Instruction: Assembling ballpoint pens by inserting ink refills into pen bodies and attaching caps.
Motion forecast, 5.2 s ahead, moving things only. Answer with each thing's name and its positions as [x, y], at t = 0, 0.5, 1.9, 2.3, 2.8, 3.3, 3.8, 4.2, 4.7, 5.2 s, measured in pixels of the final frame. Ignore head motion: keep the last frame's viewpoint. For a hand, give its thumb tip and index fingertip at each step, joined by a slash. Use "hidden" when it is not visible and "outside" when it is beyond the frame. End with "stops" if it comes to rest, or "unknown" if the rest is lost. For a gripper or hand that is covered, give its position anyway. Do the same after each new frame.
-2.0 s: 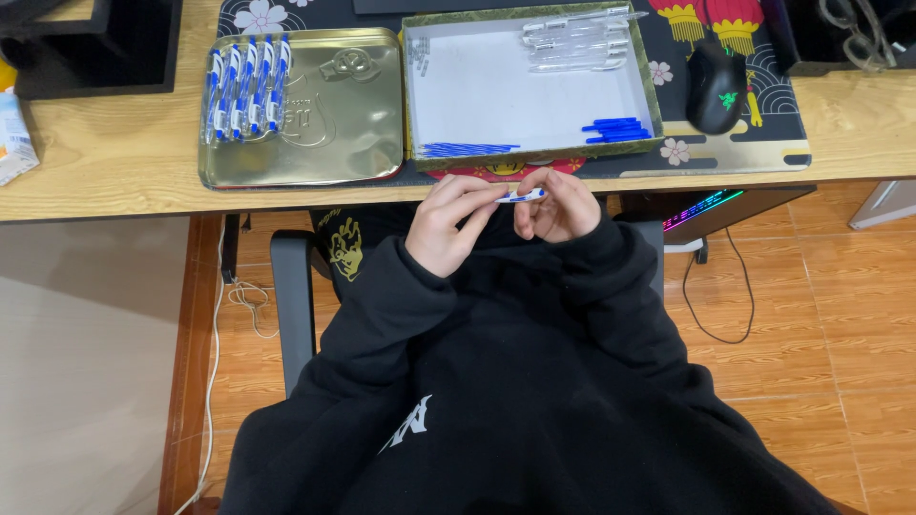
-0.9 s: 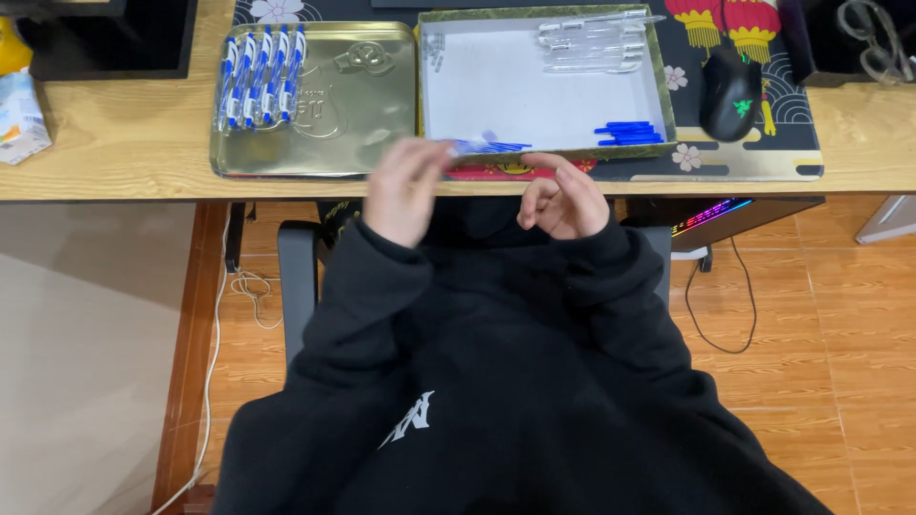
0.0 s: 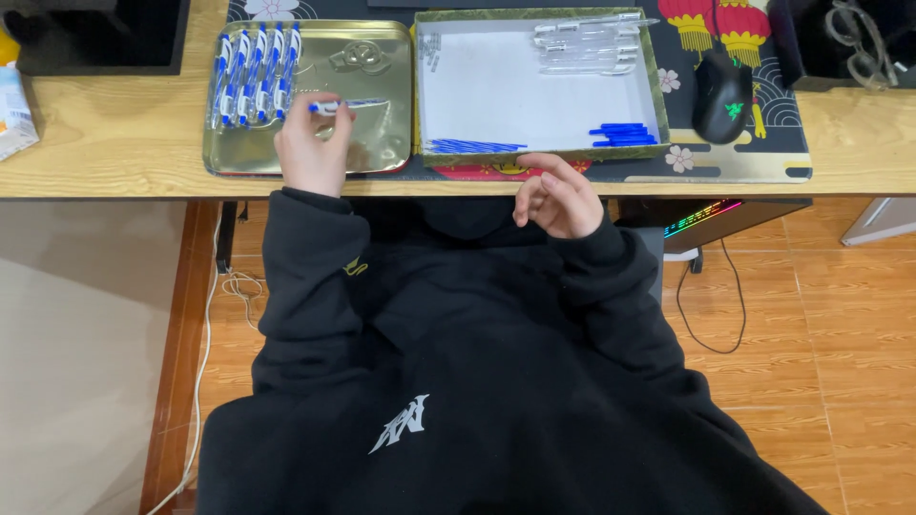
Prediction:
blue and white ballpoint pen: [348, 106] [357, 100] [298, 86] [297, 100] stops
clear pen barrel with white clip: [587, 70] [587, 70] [587, 70] [587, 70] [557, 71] [528, 72] [430, 119] [409, 137] [372, 170] [407, 173]
left hand: [343, 111]/[340, 105] [339, 133]/[345, 122] [324, 112]/[313, 96] [384, 141]/[386, 126] [385, 148]/[391, 134] [406, 152]/[408, 134] [400, 153]/[396, 136] [385, 159]/[380, 144] [381, 156]/[380, 145] [427, 173]/[428, 163]
right hand: [541, 179]/[519, 161] [541, 183]/[517, 164] [553, 174]/[534, 171] [572, 78]/[573, 76] [576, 80]/[594, 71] [520, 85]/[520, 76] [467, 129]/[459, 122] [451, 157]/[454, 144] [449, 142]/[453, 140] [450, 83]/[433, 67]

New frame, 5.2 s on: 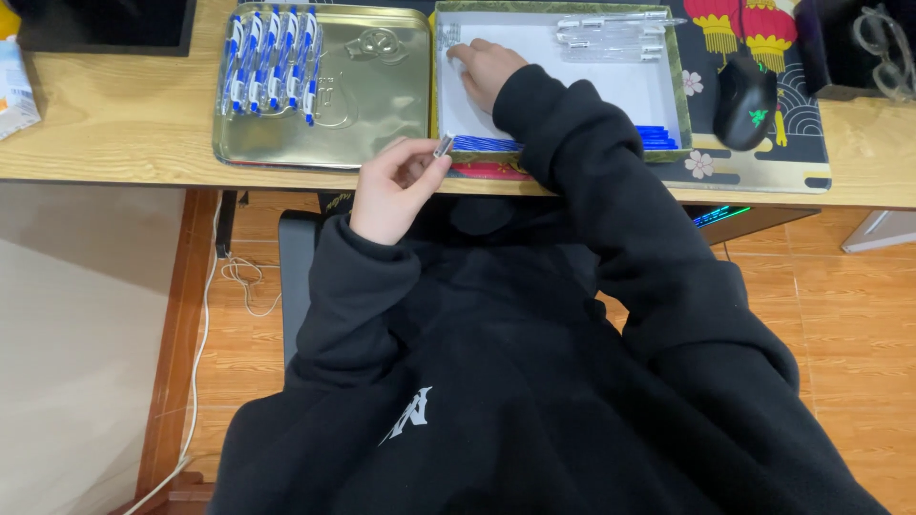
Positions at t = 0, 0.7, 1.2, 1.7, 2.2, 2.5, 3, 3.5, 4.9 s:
clear pen barrel with white clip: [431, 159] [433, 158] [442, 158] [438, 160] [444, 161] [455, 171] [472, 176] [451, 159] [456, 161]
left hand: [447, 159]/[448, 149] [446, 159]/[449, 152] [452, 161]/[456, 154] [450, 163]/[452, 155] [453, 163]/[457, 147] [470, 171]/[473, 153] [487, 174]/[486, 157] [463, 156]/[463, 141] [463, 162]/[468, 133]
right hand: [467, 66]/[451, 48] [478, 73]/[481, 77] [488, 53]/[486, 56] [501, 52]/[494, 58] [518, 76]/[521, 81] [506, 101]/[503, 99] [498, 157]/[499, 149] [501, 112]/[496, 105] [527, 120]/[516, 128]

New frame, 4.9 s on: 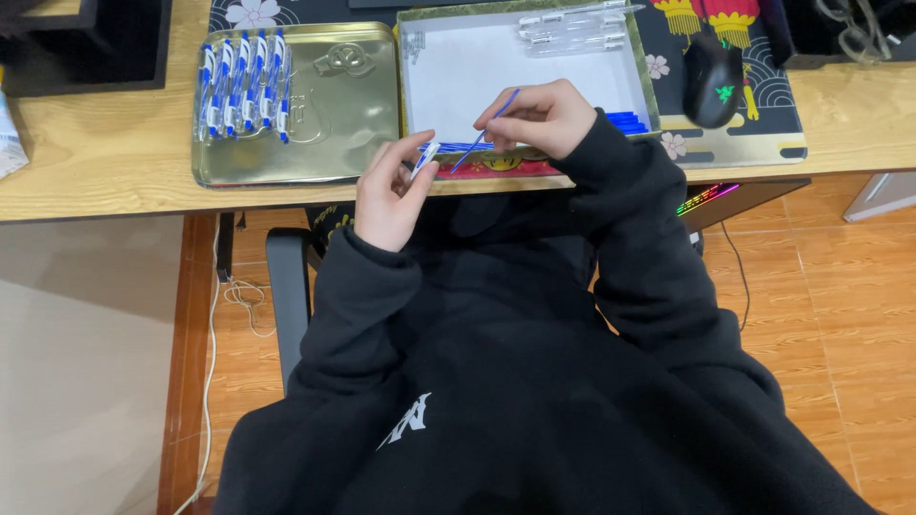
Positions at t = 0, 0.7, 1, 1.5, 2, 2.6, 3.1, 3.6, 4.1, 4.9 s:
clear pen barrel with white clip: [421, 164] [421, 174] [417, 174] [420, 174] [425, 175] [426, 177] [438, 194] [448, 200] stops
thin blue ink refill: [485, 130] [479, 106] [482, 104] [478, 112] hidden hidden hidden hidden hidden hidden
blue pen cap piece: hidden hidden hidden hidden hidden [605, 112] [529, 157] [499, 181] stops
left hand: [432, 166]/[434, 138] [436, 170]/[440, 148] [432, 168]/[439, 146] [435, 169]/[441, 146] [441, 172]/[437, 139] [443, 170]/[443, 142] [473, 186]/[478, 164] [485, 194]/[485, 178] stops
right hand: [487, 119]/[478, 127] [490, 90]/[492, 81] [494, 85]/[495, 76] [488, 98]/[489, 93] [577, 111]/[587, 107] [593, 110]/[604, 105] [525, 156]/[528, 139] [513, 180]/[517, 165] stops

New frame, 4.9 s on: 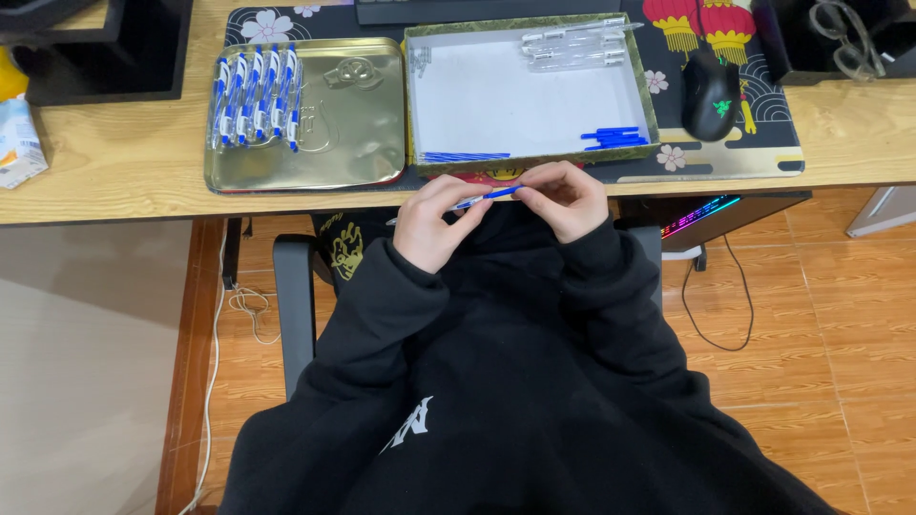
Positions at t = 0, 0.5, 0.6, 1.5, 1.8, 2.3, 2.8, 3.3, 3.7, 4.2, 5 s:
clear pen barrel with white clip: [449, 209] [457, 212] [457, 212] [477, 204] [480, 204] [480, 201] [490, 198] [477, 195] [399, 138] [351, 134] [301, 86]
blue pen cap piece: [501, 193] [497, 201] [499, 203] [515, 203] [515, 201] [518, 198] [532, 196] [522, 187] [429, 112] [372, 105] [303, 61]
left hand: [489, 200]/[492, 186] [495, 205]/[500, 193] [495, 206]/[501, 190] [483, 202]/[490, 193] [490, 203]/[497, 190] [488, 202]/[492, 191] [493, 203]/[499, 189] [485, 196]/[487, 180] [383, 144]/[385, 133] [350, 142]/[354, 136] [335, 109]/[307, 104]
right hand: [516, 189]/[524, 179] [505, 204]/[512, 196] [505, 202]/[510, 196] [533, 191]/[516, 192] [540, 182]/[515, 183] [537, 190]/[501, 188] [552, 178]/[501, 180] [550, 170]/[505, 165] [544, 168]/[515, 162] [539, 170]/[515, 164] [533, 176]/[512, 171]

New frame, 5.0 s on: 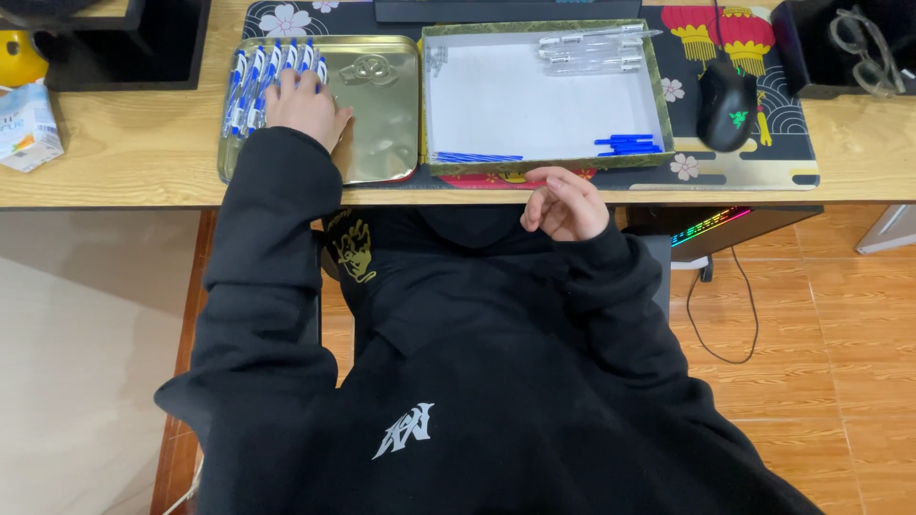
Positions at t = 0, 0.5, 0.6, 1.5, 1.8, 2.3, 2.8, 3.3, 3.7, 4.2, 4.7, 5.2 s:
blue pen cap piece: [322, 59] [326, 46] stops
clear pen barrel with white clip: [594, 66] [594, 66] [594, 66] [594, 66] [594, 66] [577, 81] [443, 138] [354, 131] [345, 133] [393, 173] [453, 181] [445, 183]
left hand: [351, 107]/[324, 101] [368, 106]/[325, 84] [369, 104]/[326, 84] [377, 105]/[346, 69] [422, 124]/[406, 79] [467, 176]/[474, 154] [428, 159]/[427, 141] [368, 149]/[353, 155] [363, 153]/[355, 143] [417, 167]/[406, 161] [466, 185]/[458, 168] [462, 180]/[455, 166]
right hand: [547, 182]/[526, 176] [584, 139]/[560, 136] [597, 114]/[572, 112] [571, 80]/[582, 67] [569, 87]/[584, 71] [561, 95]/[569, 86] [465, 128]/[454, 112] [461, 96]/[446, 72] [466, 88]/[458, 79] [508, 117]/[512, 106] [527, 115]/[538, 116] [509, 137]/[506, 133]

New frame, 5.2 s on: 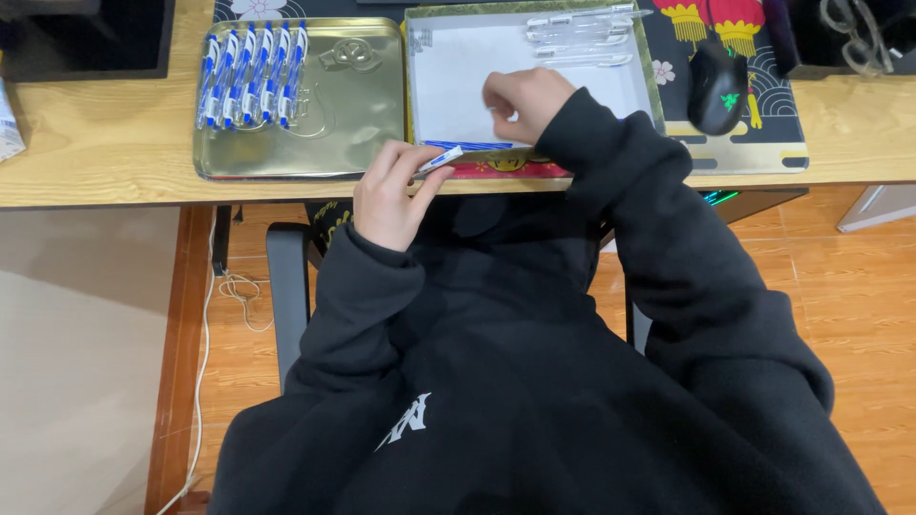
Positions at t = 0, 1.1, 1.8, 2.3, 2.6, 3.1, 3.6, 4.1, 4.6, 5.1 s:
clear pen barrel with white clip: [425, 169] [429, 162] [426, 157] [419, 154] [419, 155] [416, 155] [415, 153] [395, 157] [386, 162] [394, 163]
thin blue ink refill: hidden hidden hidden hidden [474, 142] [469, 104] [472, 86] [443, 123] [455, 119] [438, 135]
left hand: [446, 165]/[438, 151] [430, 160]/[441, 139] [433, 159]/[436, 132] [427, 156]/[430, 132] [427, 157]/[430, 132] [421, 155]/[427, 130] [418, 155]/[428, 129] [413, 146]/[410, 141] [409, 145]/[408, 140] [418, 149]/[416, 142]
right hand: [494, 119]/[490, 114] [460, 145]/[452, 142] [462, 130]/[460, 110] [473, 149]/[480, 142] [476, 144]/[483, 142] [471, 101]/[472, 99] [479, 74]/[465, 82] [490, 112]/[462, 113] [500, 97]/[471, 105] [475, 117]/[448, 117]

